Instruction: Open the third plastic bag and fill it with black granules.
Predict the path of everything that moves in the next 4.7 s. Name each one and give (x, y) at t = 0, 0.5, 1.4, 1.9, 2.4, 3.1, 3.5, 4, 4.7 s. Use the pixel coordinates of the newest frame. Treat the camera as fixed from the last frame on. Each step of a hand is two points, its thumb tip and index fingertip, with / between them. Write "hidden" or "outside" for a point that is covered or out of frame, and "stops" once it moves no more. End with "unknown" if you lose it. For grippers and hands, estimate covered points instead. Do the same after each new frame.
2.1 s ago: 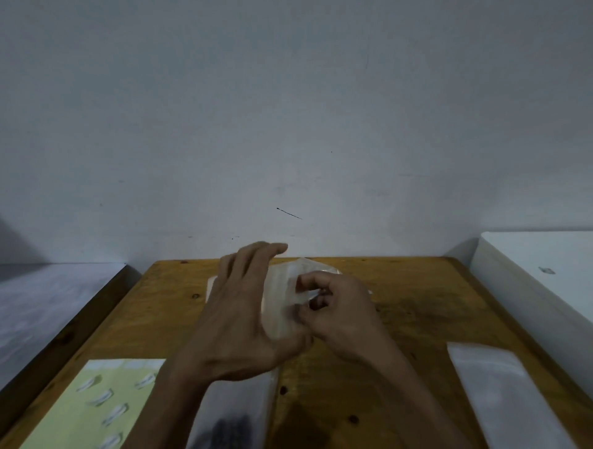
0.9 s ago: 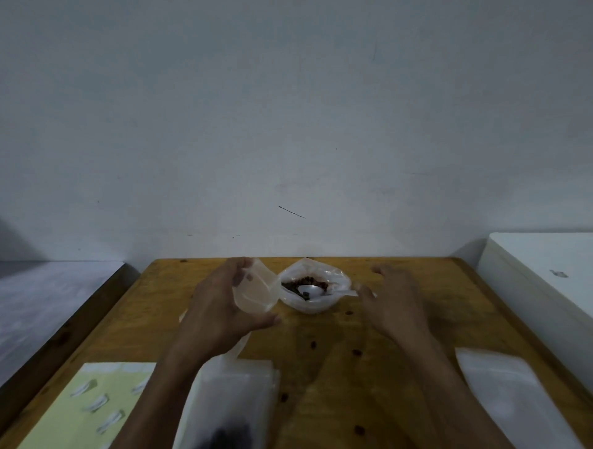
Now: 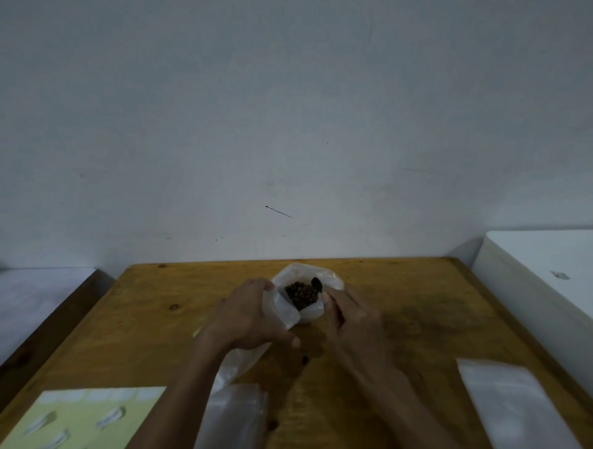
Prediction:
metal spoon: (322, 292) (331, 295) (335, 282) (321, 278) (332, 303) (336, 284) (320, 277) (321, 313) (325, 276)
left hand: (301, 341)/(274, 280) (295, 341)/(268, 279) (296, 336)/(270, 280) (294, 328)/(264, 270) (294, 336)/(269, 275) (296, 336)/(265, 278) (294, 323)/(256, 270) (297, 330)/(261, 274) (297, 324)/(260, 272)
right hand: (324, 296)/(321, 291) (343, 291)/(334, 296) (372, 274)/(354, 285) (348, 270)/(332, 278) (352, 294)/(337, 304) (376, 275)/(357, 288) (349, 272)/(332, 277) (343, 304)/(326, 314) (363, 263)/(344, 276)

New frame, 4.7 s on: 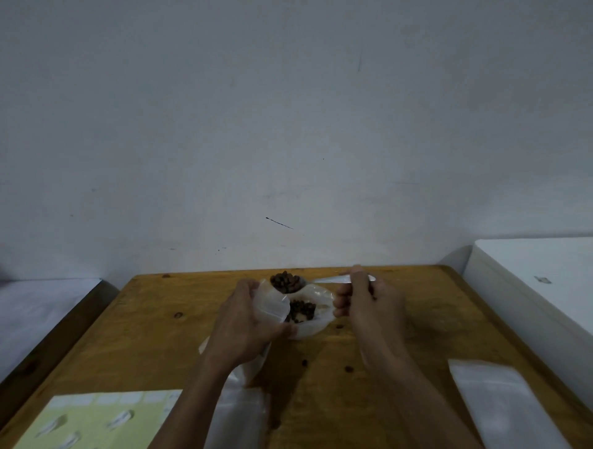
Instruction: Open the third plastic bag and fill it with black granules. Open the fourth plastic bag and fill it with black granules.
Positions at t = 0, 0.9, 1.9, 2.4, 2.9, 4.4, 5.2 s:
translucent zip bag: (255, 335) (241, 305) (270, 339) (278, 342) (282, 347) outside (306, 446)
translucent zip bag: (504, 405) (504, 405) (504, 405) (504, 405) (504, 405) (504, 405) (486, 428)
metal spoon: (322, 280) (314, 317) stops
left hand: (297, 327)/(261, 279) (279, 302)/(226, 261) (255, 294)/(263, 292) (268, 300)/(275, 304) (257, 302)/(257, 318) (286, 413)/(281, 371) (470, 379)/(450, 392)
right hand: (357, 268)/(339, 280) (308, 293)/(322, 276) (275, 293)/(279, 290) (282, 299)/(283, 302) (301, 302)/(301, 310) (314, 411)/(315, 378) (492, 378)/(520, 360)

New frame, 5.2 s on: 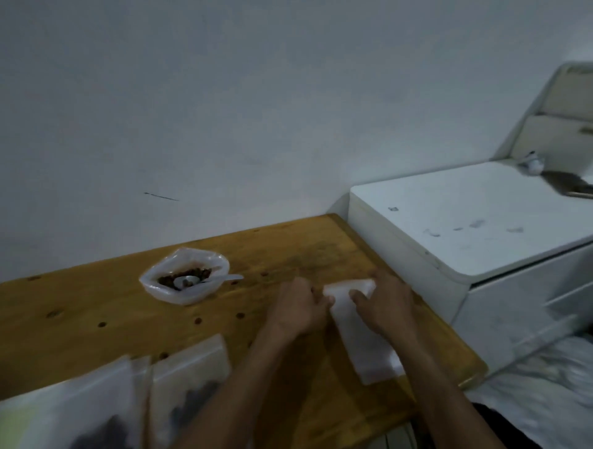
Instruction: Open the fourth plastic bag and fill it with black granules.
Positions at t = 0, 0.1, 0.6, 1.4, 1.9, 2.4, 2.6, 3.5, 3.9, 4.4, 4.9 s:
translucent zip bag: (366, 331) (363, 332) (366, 317) (131, 295) (116, 300) (143, 283) (135, 287) (152, 297) (118, 284) (124, 330) (121, 334)
metal spoon: (209, 280) (209, 280) (209, 280) (209, 280) (209, 280) (209, 280) (209, 280) (209, 280) (209, 280) (202, 268) (190, 279)
left hand: (332, 294)/(317, 308) (341, 295)/(324, 304) (330, 270)/(328, 261) (140, 247)/(130, 276) (107, 271)/(116, 288) (140, 271)/(131, 280) (178, 335)/(138, 233) (184, 322)/(160, 250) (158, 302)/(127, 255) (177, 298)/(156, 269) (180, 300)/(155, 286)
right hand: (350, 289)/(371, 271) (350, 292)/(369, 276) (361, 265)/(382, 243) (147, 264)/(142, 268) (131, 284)/(124, 277) (165, 270)/(153, 270) (159, 269)/(140, 264) (158, 304)/(145, 272) (211, 253)/(217, 241) (210, 259)/(207, 261) (194, 299)/(186, 290)

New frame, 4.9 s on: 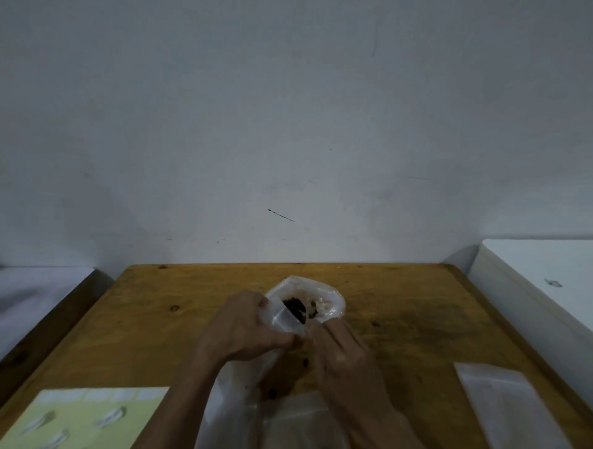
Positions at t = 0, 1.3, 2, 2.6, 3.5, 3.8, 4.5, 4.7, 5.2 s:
translucent zip bag: (246, 363) (240, 367) (247, 373) (246, 375) (252, 372) (254, 370) stops
metal spoon: (312, 317) (314, 302) (306, 312) (318, 307) (344, 300) (327, 305) (330, 317) (337, 312) (327, 302)
left hand: (301, 339)/(278, 316) (289, 322)/(274, 308) (294, 327)/(273, 319) (299, 328)/(273, 314) (305, 334)/(269, 291) (309, 335)/(275, 292) (308, 335)/(269, 289) (309, 336)/(269, 291) (304, 329)/(268, 287)
right hand: (314, 342)/(307, 328) (333, 341)/(323, 327) (314, 348)/(308, 329) (329, 314)/(323, 308) (380, 290)/(365, 298) (355, 284)/(340, 299) (353, 308)/(335, 318) (366, 305)/(347, 313) (352, 284)/(337, 302)

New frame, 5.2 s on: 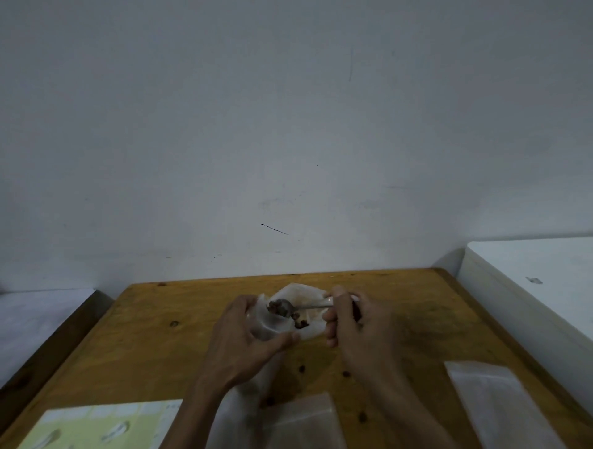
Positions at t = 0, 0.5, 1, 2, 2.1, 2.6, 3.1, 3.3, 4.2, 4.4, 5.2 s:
translucent zip bag: (255, 375) (253, 375) (255, 374) (256, 377) (257, 376) (254, 371) (246, 365) (241, 349) (269, 343) (273, 350) (294, 410)
metal spoon: (313, 305) (323, 314) (322, 320) (323, 325) (325, 323) (316, 295) (325, 296) (326, 321) hidden hidden hidden
left hand: (297, 335)/(263, 297) (301, 332)/(266, 299) (303, 335)/(271, 299) (296, 328)/(265, 317) (297, 328)/(264, 319) (291, 330)/(255, 295) (278, 330)/(236, 290) (268, 317)/(223, 283) (235, 295)/(237, 294) (248, 306)/(253, 301) (284, 352)/(288, 349)
right hand: (339, 289)/(326, 307) (336, 306)/(327, 309) (346, 312)/(333, 320) (352, 316)/(336, 324) (352, 315)/(338, 324) (351, 279)/(335, 297) (347, 287)/(334, 298) (340, 314)/(330, 321) (282, 309)/(284, 298) (284, 308)/(289, 303) (310, 347)/(306, 347)

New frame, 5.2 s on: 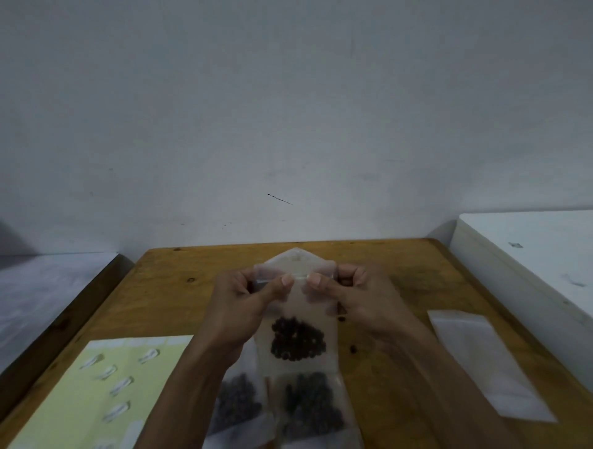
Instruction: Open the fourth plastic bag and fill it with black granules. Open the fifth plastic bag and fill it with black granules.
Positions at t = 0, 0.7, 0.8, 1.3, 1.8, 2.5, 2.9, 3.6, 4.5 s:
translucent zip bag: (296, 322) (312, 398) (312, 400) (309, 383) stops
translucent zip bag: (486, 365) (486, 365) (486, 365) (486, 365) (451, 363) (368, 296) (283, 253) (265, 266) (266, 288)
left hand: (289, 279)/(292, 281) (282, 330)/(268, 311) (280, 334)/(269, 316) (344, 318)/(328, 298) (450, 331)/(427, 331) (390, 246)/(384, 227) (294, 217)/(290, 241) (251, 253)/(244, 274) (292, 326)/(276, 246)
right hand: (310, 278)/(306, 281) (309, 338)/(324, 302) (308, 341)/(322, 305) (375, 310)/(385, 289) (469, 325)/(502, 305) (419, 248)/(417, 252) (294, 245)/(295, 239) (284, 249)/(283, 238) (269, 293)/(270, 261)

